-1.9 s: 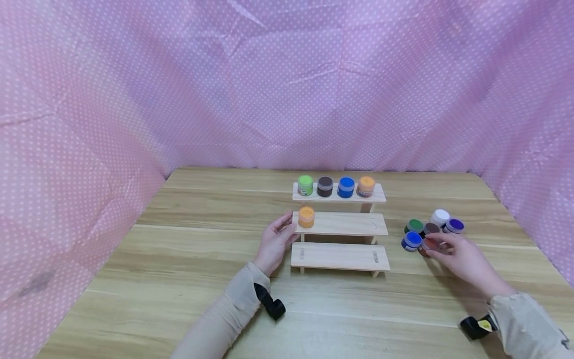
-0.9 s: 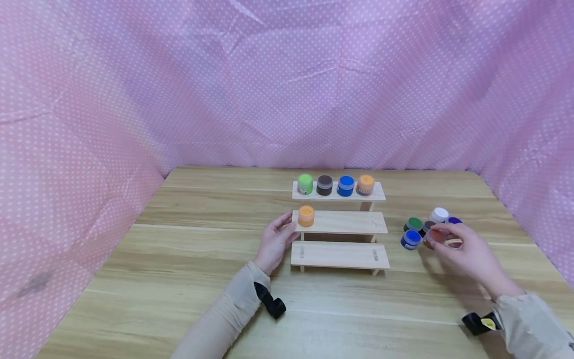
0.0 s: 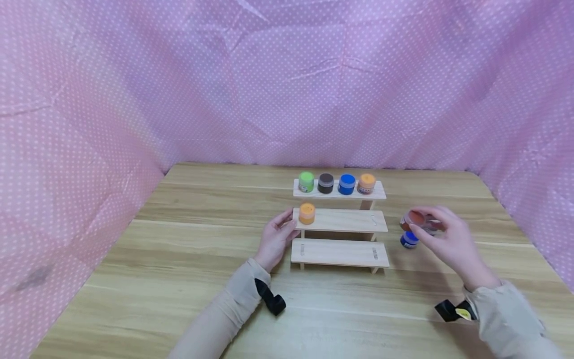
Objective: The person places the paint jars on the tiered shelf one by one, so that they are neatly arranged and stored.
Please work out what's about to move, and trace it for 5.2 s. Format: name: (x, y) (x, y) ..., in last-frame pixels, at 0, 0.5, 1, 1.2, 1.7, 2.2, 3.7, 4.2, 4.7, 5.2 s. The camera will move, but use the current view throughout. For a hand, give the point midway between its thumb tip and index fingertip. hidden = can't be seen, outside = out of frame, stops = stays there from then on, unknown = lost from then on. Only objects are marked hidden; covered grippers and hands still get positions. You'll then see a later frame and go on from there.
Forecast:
reddish-brown paint jar: (413, 220) (391, 218) (367, 212) (356, 209) (334, 206) (328, 211) stops
right hand: (412, 220) (390, 217) (365, 211) (353, 207) (330, 205) (322, 209) (321, 213) (327, 212) (342, 223) (356, 228)

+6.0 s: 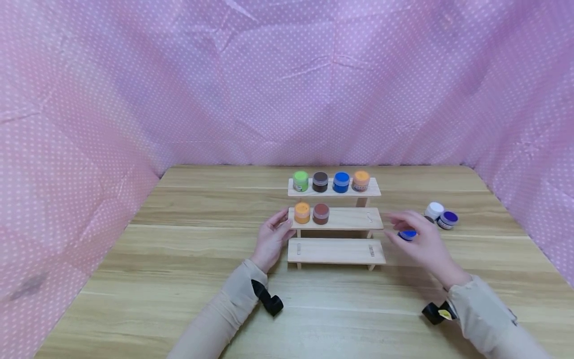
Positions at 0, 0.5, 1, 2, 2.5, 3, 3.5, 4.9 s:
right hand: (389, 227) (408, 229) (415, 229) (412, 230) (406, 233) (405, 235) (405, 236) (404, 227)

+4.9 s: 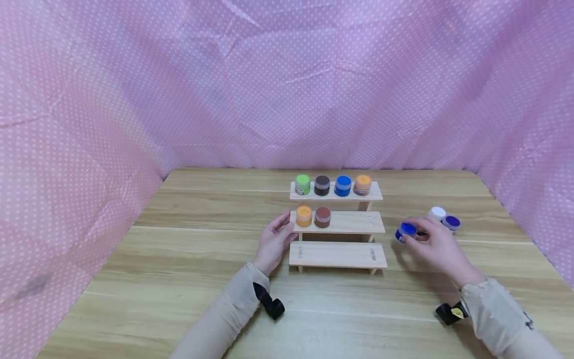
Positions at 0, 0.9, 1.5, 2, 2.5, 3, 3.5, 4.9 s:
dark blue paint jar: (405, 232) (386, 218) (369, 215) (352, 214) (345, 217) stops
right hand: (405, 231) (386, 217) (368, 215) (349, 216) (342, 217) stops

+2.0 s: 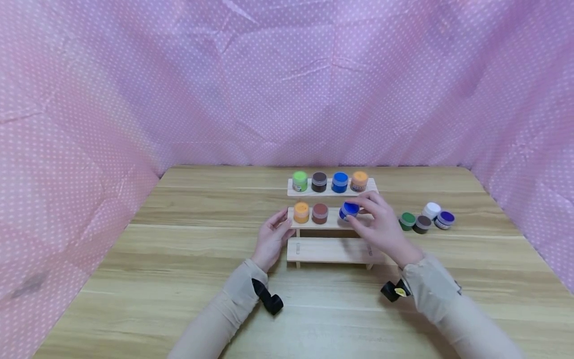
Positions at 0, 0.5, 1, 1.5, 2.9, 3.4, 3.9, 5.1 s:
right hand: (346, 212) (340, 213) (338, 214) (338, 215) (341, 214) (352, 215) (367, 218) (410, 223)

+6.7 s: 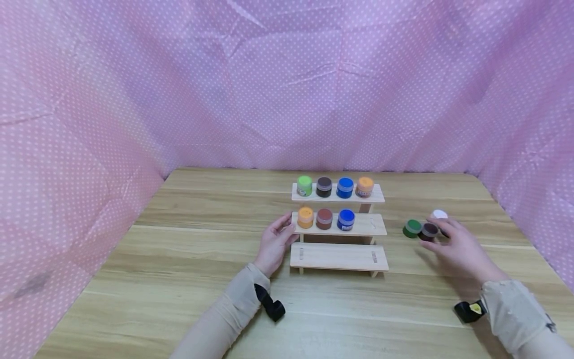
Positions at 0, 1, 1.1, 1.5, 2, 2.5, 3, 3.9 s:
dark brown paint jar: (429, 232) (428, 233) (428, 234) (428, 234) (429, 241) (429, 244) (429, 242) (417, 235)
right hand: (425, 231) (422, 235) (422, 236) (424, 238) (428, 242) (427, 244) (426, 242) (416, 237)

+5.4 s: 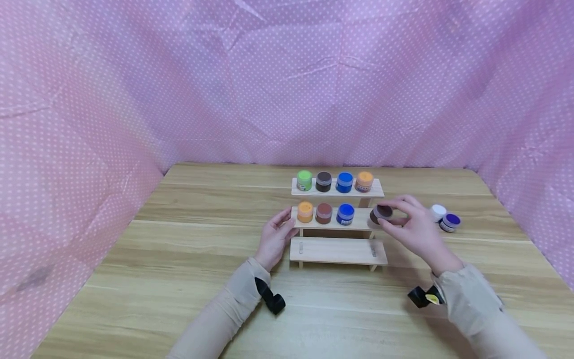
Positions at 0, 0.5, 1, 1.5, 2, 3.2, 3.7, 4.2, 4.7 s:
dark brown paint jar: (381, 213) (371, 214) (364, 215) stops
right hand: (381, 215) (369, 214) (361, 216) (360, 216) (361, 216) (385, 222) (394, 222) (402, 216) (405, 218)

